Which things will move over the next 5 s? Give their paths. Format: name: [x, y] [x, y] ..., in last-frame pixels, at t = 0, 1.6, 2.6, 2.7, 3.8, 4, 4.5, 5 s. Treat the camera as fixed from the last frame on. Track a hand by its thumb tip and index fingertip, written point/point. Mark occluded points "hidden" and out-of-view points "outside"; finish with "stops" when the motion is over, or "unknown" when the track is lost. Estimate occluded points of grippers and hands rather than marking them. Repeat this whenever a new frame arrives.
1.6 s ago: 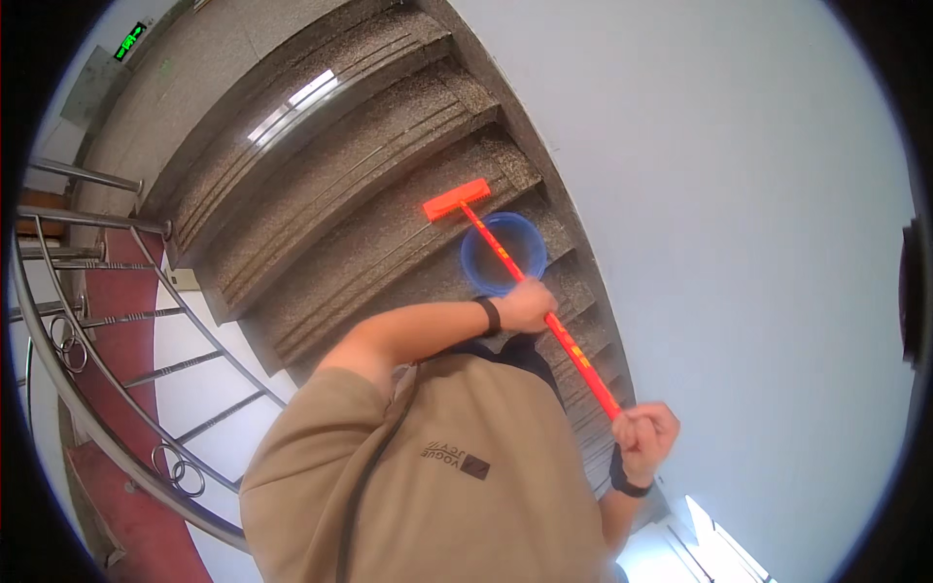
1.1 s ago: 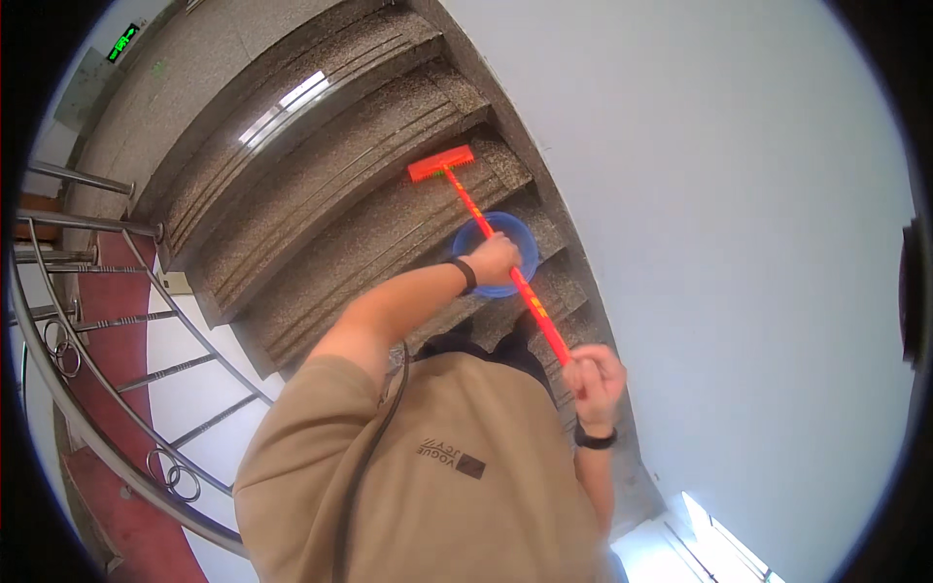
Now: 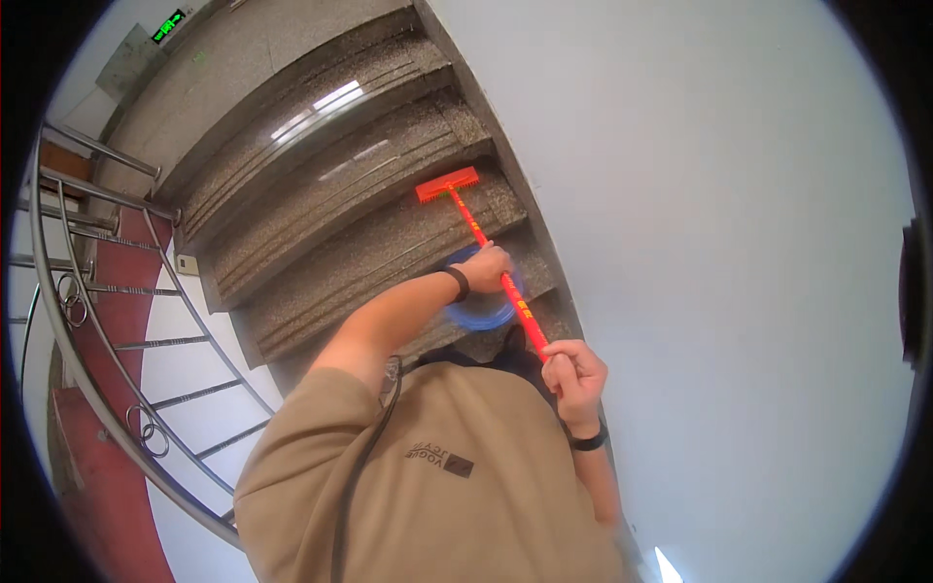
red long-handled scrub brush: [496, 262] [580, 262] [580, 270] [574, 265] [534, 236] [538, 238] [575, 280] [523, 237]
left hand: [505, 287]/[502, 281] [586, 292]/[581, 287] [589, 294]/[583, 291] [583, 290]/[578, 286] [550, 262]/[543, 259] [555, 263]/[548, 261] [591, 307]/[585, 305] [537, 259]/[529, 257]
right hand: [562, 356]/[550, 354] [680, 330]/[670, 332] [676, 341]/[667, 343] [666, 336]/[658, 338] [609, 299]/[600, 302] [622, 299]/[612, 301] [698, 344]/[688, 347] [593, 299]/[584, 302]

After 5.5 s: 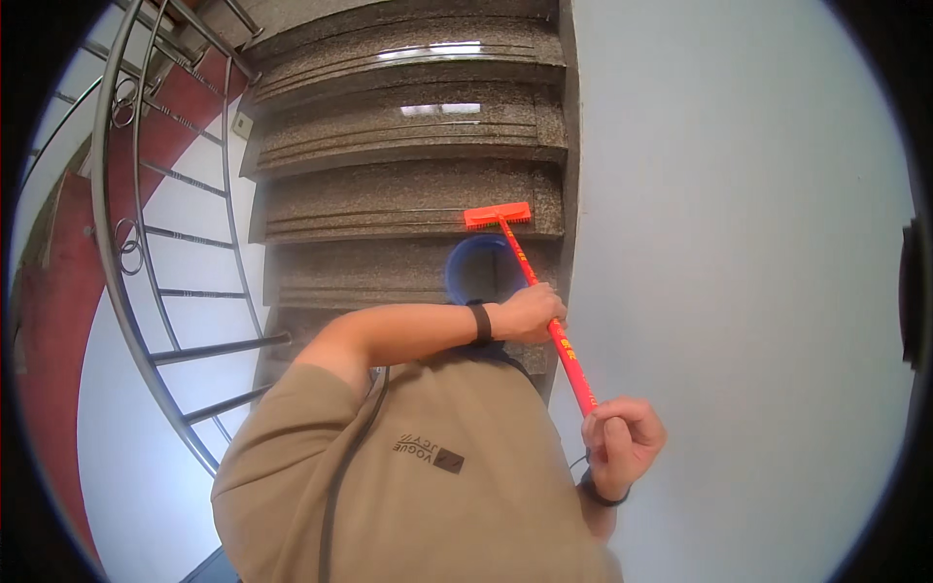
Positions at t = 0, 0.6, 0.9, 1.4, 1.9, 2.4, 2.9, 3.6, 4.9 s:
red long-handled scrub brush: [542, 300] [499, 250] [486, 280] [425, 232] [419, 240] [414, 288] [415, 291] [402, 307] [390, 269]
left hand: [559, 327]/[547, 324] [520, 280]/[516, 276] [524, 304]/[516, 301] [494, 297]/[478, 293] [412, 345]/[401, 331] [386, 429]/[379, 408] [379, 448]/[376, 433] [366, 462]/[365, 446] [362, 404]/[365, 397]
right hand: [611, 412]/[600, 409] [535, 338]/[523, 336] [534, 377]/[517, 377] [457, 282]/[448, 280] [442, 227]/[448, 233] [421, 281]/[438, 271] [416, 297]/[436, 262] [405, 309]/[424, 278] [390, 261]/[411, 235]

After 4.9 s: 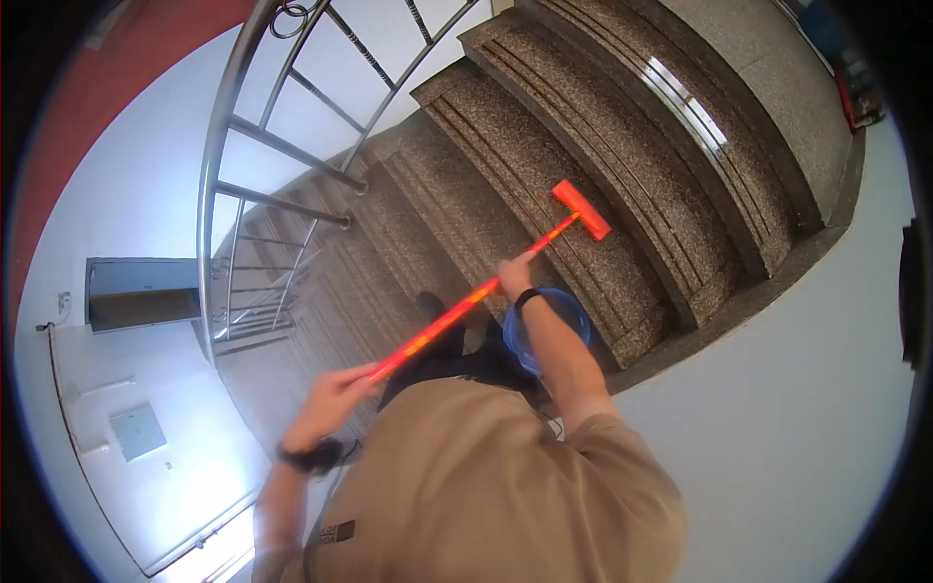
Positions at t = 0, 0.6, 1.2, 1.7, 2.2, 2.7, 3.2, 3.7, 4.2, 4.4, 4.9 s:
red long-handled scrub brush: [493, 283] [450, 312] [482, 257] [422, 293] [466, 241] [397, 272] [441, 231] [393, 254] [441, 210] [409, 230] [420, 209]
left hand: [365, 382]/[371, 370] [315, 411]/[325, 400] [384, 344]/[390, 325] [301, 381]/[312, 367] [357, 316]/[366, 300] [279, 349]/[291, 337] [328, 301]/[337, 289] [272, 321]/[284, 316] [326, 270]/[337, 264] [288, 295]/[300, 288] [300, 267]/[312, 264]
right hand: [498, 260]/[533, 255] [460, 291]/[496, 284] [501, 234]/[529, 230] [441, 282]/[480, 267] [494, 228]/[526, 221] [429, 262]/[465, 253] [474, 222]/[502, 217] [423, 246]/[456, 240] [472, 203]/[503, 197] [440, 226]/[473, 217] [463, 205]/[495, 188]

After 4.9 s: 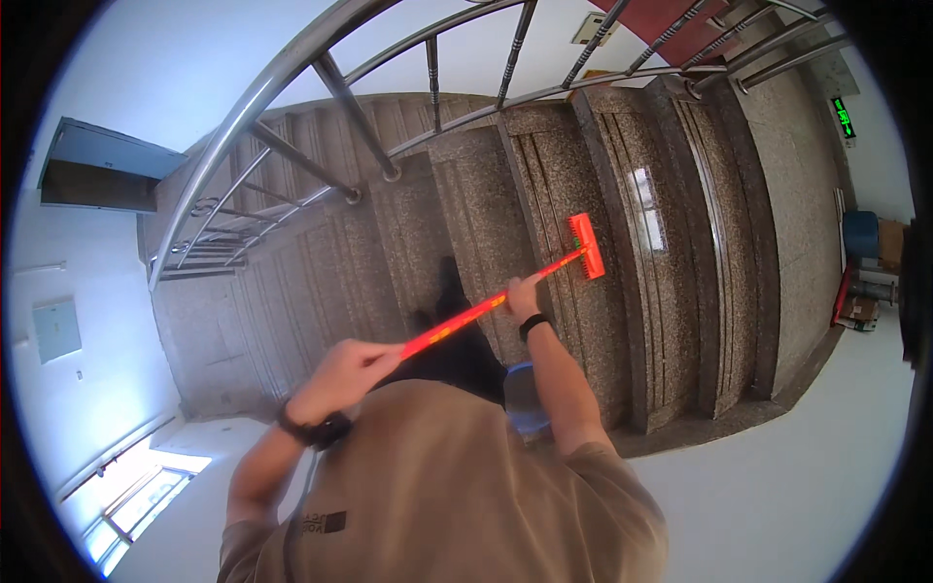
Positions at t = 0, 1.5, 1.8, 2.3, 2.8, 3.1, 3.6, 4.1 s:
red long-handled scrub brush: [504, 296] [481, 271] [463, 261] [503, 226] [456, 226] [505, 209] [441, 211] [501, 191]
left hand: [398, 358]/[403, 348] [347, 327]/[360, 325] [319, 310]/[332, 310] [387, 267]/[395, 263] [306, 265]/[322, 269] [392, 239]/[399, 241] [288, 242]/[303, 247] [391, 225]/[398, 232]
right hand: [516, 277]/[551, 274] [481, 260]/[495, 263] [464, 253]/[484, 256] [502, 221]/[499, 230] [455, 223]/[457, 233] [503, 204]/[514, 207] [441, 211]/[440, 225] [501, 189]/[505, 198]

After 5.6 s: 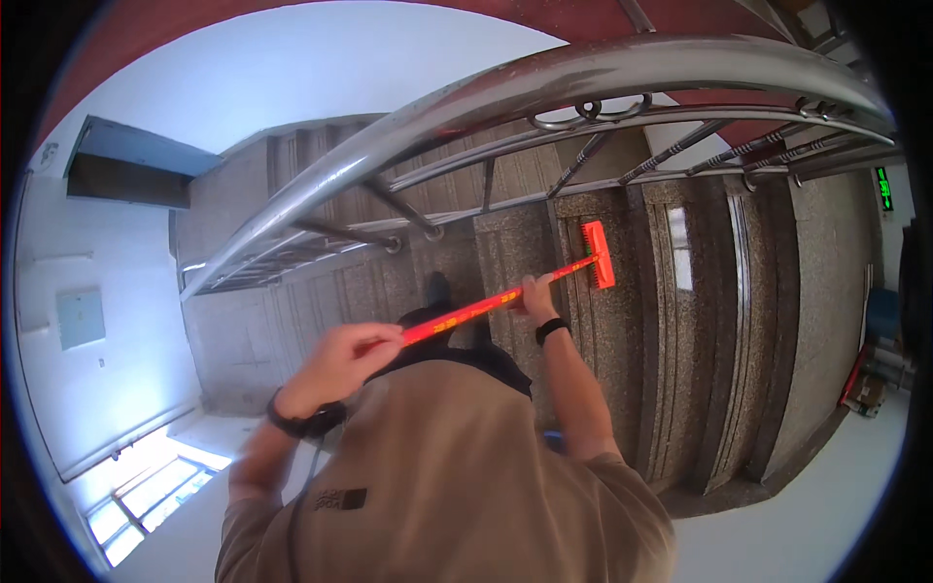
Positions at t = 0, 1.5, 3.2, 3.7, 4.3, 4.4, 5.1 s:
red long-handled scrub brush: [520, 291] [486, 247] [547, 219] [509, 230] [543, 238] [514, 238] [547, 248]
left hand: [389, 346]/[398, 340] [327, 279]/[351, 273] [433, 244]/[441, 247] [358, 245]/[373, 242] [412, 243]/[424, 242] [377, 246]/[392, 245] [436, 285]/[471, 277]
right hand: [526, 274]/[535, 277] [495, 235]/[519, 245] [551, 209]/[561, 219] [500, 223]/[518, 232] [529, 226]/[539, 234] [510, 230]/[521, 240] [530, 243]/[565, 258]

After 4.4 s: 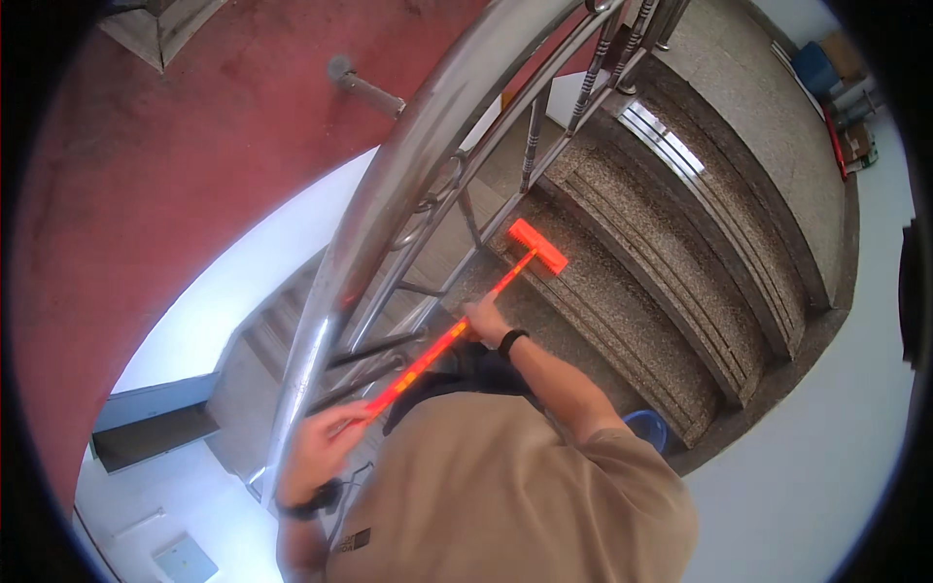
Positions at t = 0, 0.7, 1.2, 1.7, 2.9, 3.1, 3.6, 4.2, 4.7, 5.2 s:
red long-handled scrub brush: [466, 322] [493, 316] [461, 346] [475, 309] [444, 327] [435, 345] [483, 312] [469, 341] [519, 335] [525, 367]
left hand: [359, 426]/[370, 416] [421, 420]/[441, 397] [363, 460]/[369, 462] [399, 415]/[388, 423] [353, 429]/[343, 437] [342, 461]/[333, 464] [402, 418]/[388, 423] [379, 453]/[368, 458] [449, 454]/[431, 459] [466, 498]/[444, 505]
right hand: [467, 304]/[483, 302] [484, 312]/[522, 296] [469, 318]/[482, 315] [487, 284]/[497, 281] [458, 300]/[466, 298] [450, 318]/[460, 316] [499, 289]/[506, 289] [481, 314]/[491, 313] [511, 305]/[517, 304] [509, 330]/[517, 321]

